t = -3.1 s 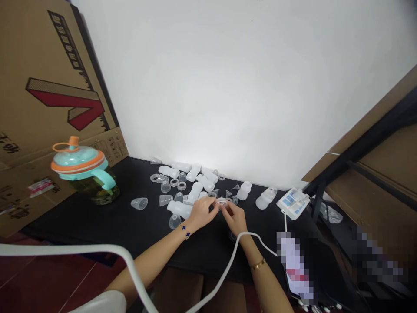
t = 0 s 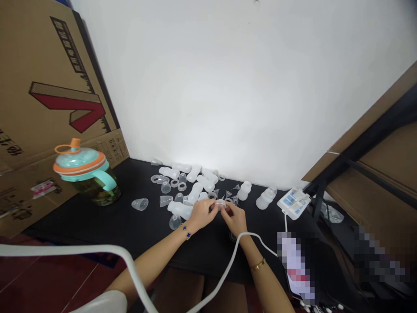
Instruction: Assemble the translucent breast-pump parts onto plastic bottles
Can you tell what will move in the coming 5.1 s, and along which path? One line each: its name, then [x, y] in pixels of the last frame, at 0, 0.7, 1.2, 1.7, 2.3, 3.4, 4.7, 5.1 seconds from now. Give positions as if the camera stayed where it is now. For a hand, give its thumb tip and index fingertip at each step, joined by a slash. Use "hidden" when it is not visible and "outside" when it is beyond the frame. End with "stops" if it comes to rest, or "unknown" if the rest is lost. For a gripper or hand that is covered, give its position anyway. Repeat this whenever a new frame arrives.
right hand: [221, 206]/[220, 207] [221, 206]/[219, 207] [221, 205]/[220, 204] [221, 206]/[219, 206] [221, 207]/[220, 210] [220, 207]/[219, 209] [220, 207]/[222, 214] [221, 207]/[224, 216]

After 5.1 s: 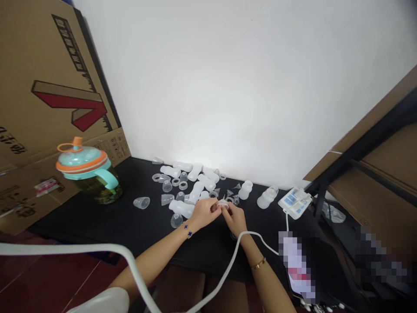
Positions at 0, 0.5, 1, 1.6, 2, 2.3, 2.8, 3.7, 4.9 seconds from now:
right hand: [222, 206]/[225, 215] [222, 206]/[226, 215] [222, 206]/[226, 215] [223, 206]/[225, 215] [222, 205]/[221, 208] [222, 204]/[221, 207] [222, 204]/[220, 206] [222, 205]/[221, 210] [223, 205]/[223, 212]

